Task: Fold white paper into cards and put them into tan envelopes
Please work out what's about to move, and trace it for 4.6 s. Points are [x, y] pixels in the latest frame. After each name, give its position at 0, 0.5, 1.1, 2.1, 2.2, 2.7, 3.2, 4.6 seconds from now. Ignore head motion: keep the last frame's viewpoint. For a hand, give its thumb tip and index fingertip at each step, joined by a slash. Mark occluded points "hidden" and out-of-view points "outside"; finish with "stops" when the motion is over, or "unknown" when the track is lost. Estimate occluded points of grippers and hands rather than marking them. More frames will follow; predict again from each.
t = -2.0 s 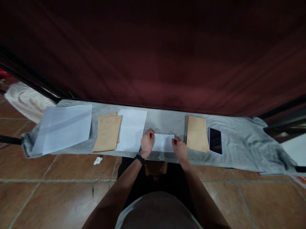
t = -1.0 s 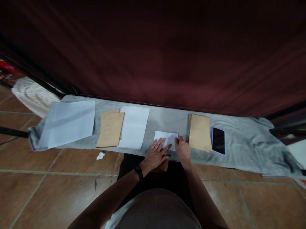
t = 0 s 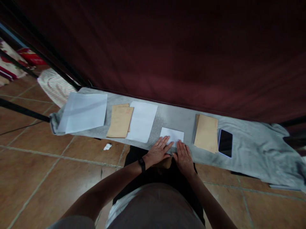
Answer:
folded white paper: [171, 138] [171, 138] [171, 139] [172, 138] [172, 138] [172, 137] [173, 132] [174, 133]
right hand: [174, 154]/[177, 143] [170, 146]/[170, 137] [174, 143]/[176, 134] [176, 139]/[177, 132] [178, 137]/[177, 131] [181, 133]/[179, 133] [183, 135]/[182, 135] [180, 139]/[179, 138]

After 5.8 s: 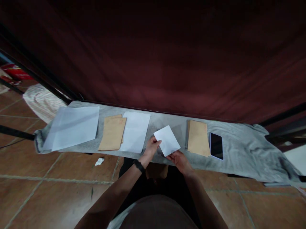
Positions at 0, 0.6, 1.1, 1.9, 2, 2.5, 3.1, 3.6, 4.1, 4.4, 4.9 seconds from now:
left hand: [163, 141]/[162, 139] [162, 145]/[162, 137] [171, 151]/[170, 141] [167, 151]/[170, 142] [167, 151]/[169, 142] [165, 145]/[164, 137] [160, 145]/[159, 136] [166, 158]/[167, 147] [164, 162]/[165, 148] [163, 164]/[163, 149] [163, 164]/[164, 150]
right hand: [171, 152]/[169, 149] [175, 146]/[176, 148] [175, 143]/[175, 140] [167, 151]/[169, 142] [167, 151]/[169, 142] [169, 150]/[170, 141] [167, 148]/[170, 140] [169, 149]/[172, 141] [167, 157]/[170, 147] [169, 160]/[173, 149] [163, 162]/[166, 151]

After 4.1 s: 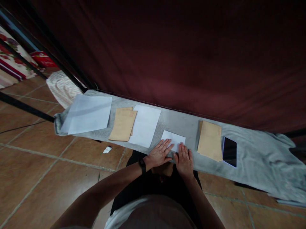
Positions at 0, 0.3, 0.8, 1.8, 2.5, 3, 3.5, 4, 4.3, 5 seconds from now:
folded white paper: [173, 142] [173, 142] [173, 142] [172, 142] [175, 143] [177, 129] [173, 142] stops
left hand: [171, 159]/[173, 146] [170, 161]/[172, 146] [169, 161]/[172, 147] [175, 147]/[174, 136] [172, 145]/[171, 135] [168, 132]/[171, 131] [162, 149]/[168, 146] [175, 147]/[174, 137] [172, 145]/[171, 136] [169, 148]/[171, 139]
right hand: [174, 155]/[179, 145] [176, 158]/[182, 148] [170, 159]/[174, 148] [174, 160]/[179, 149] [181, 140]/[180, 135] [189, 135]/[185, 134] [182, 154]/[178, 149] [177, 149]/[176, 139] [178, 147]/[180, 139] [178, 148]/[181, 139]

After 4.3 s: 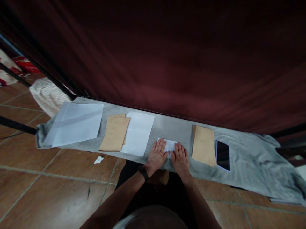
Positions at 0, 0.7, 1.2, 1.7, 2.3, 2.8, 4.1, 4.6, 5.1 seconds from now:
folded white paper: [168, 149] [168, 149] [169, 151] [169, 150] [169, 149] [169, 150] [168, 150] [170, 142] [169, 143]
left hand: [167, 153]/[165, 142] [164, 156]/[165, 145] [165, 156]/[165, 145] [166, 161]/[167, 149] [167, 170]/[168, 155] [167, 163]/[165, 151] [170, 157]/[170, 146] [161, 147]/[153, 137] [162, 149]/[165, 149]
right hand: [173, 154]/[175, 145] [173, 155]/[176, 145] [170, 164]/[175, 153] [171, 163]/[175, 153] [171, 164]/[174, 154] [172, 167]/[174, 156] [174, 146]/[173, 141] [176, 143]/[177, 146] [178, 147]/[177, 145]

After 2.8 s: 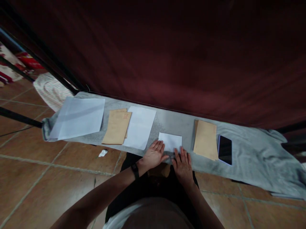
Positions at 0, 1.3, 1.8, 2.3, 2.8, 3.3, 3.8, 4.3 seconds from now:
folded white paper: [170, 143] [169, 144] [170, 136] [170, 137] [172, 144] [173, 143] [174, 140] [174, 140]
tan envelope: [117, 127] [117, 127] [117, 127] [117, 127] [117, 127] [114, 129] [131, 129] [149, 137]
left hand: [168, 157]/[166, 145] [171, 151]/[171, 140] [162, 141]/[154, 131] [163, 143]/[166, 143] [160, 147]/[162, 138] [116, 133]/[103, 129] [134, 136]/[132, 137] [152, 142]/[147, 144]
right hand: [173, 160]/[175, 150] [175, 140]/[174, 136] [178, 138]/[178, 141] [179, 141]/[179, 139] [180, 144]/[180, 142] [181, 144]/[181, 140] [169, 143]/[168, 139] [166, 145]/[165, 144]

